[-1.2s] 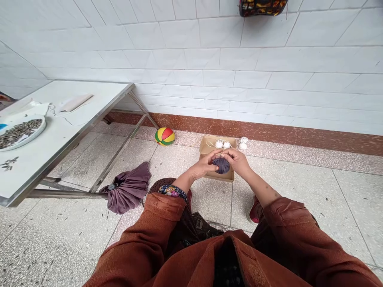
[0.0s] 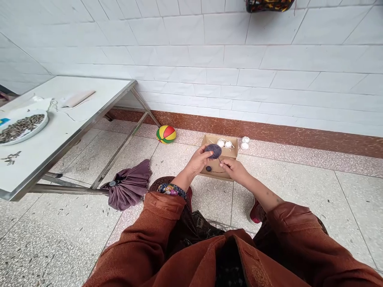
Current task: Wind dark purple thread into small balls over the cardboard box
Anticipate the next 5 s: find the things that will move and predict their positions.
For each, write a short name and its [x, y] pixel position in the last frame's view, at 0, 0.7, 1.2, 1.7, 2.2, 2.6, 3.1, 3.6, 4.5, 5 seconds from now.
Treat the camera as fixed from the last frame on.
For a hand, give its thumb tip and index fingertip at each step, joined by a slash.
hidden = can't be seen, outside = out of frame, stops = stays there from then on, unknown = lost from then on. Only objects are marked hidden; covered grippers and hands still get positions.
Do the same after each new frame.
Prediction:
dark purple yarn ball: [212, 151] [221, 158] [219, 163] [219, 155] [218, 162] [219, 157] [223, 168] [216, 158] [220, 162] [219, 156]
left hand: [214, 153]/[215, 146] [218, 160]/[222, 147] [220, 166]/[223, 151] [217, 157]/[219, 149] [220, 163]/[222, 154] [217, 160]/[221, 151] [221, 170]/[225, 152] [218, 166]/[220, 151] [221, 169]/[225, 156] [217, 162]/[221, 150]
right hand: [220, 164]/[220, 169] [223, 157]/[222, 161] [224, 159]/[223, 161] [221, 165]/[219, 167] [228, 154]/[227, 157] [223, 160]/[223, 163] [226, 157]/[226, 160] [221, 166]/[221, 169] [226, 157]/[226, 160] [223, 163]/[222, 166]

